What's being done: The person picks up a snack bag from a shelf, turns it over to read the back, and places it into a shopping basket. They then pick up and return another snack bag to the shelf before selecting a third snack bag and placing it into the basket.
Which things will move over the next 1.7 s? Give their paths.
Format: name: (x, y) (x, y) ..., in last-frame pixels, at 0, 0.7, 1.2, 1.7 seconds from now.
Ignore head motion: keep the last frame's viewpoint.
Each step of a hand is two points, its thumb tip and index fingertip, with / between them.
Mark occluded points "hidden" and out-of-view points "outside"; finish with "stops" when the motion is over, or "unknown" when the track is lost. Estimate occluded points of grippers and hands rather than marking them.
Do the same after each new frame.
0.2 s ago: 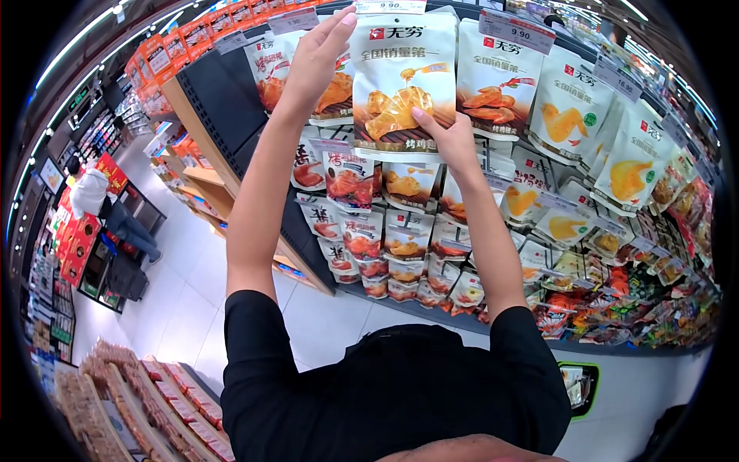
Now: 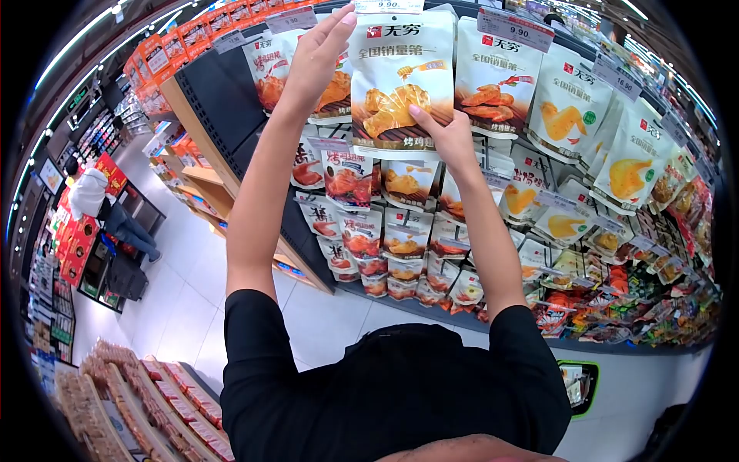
white and brown snack bag with golden roast chicken picture: (402, 85) (406, 82) (408, 80) (414, 73)
left hand: (352, 20)/(357, 9) (357, 21)/(361, 6) (372, 44)/(357, 20) (399, 92)/(378, 65)

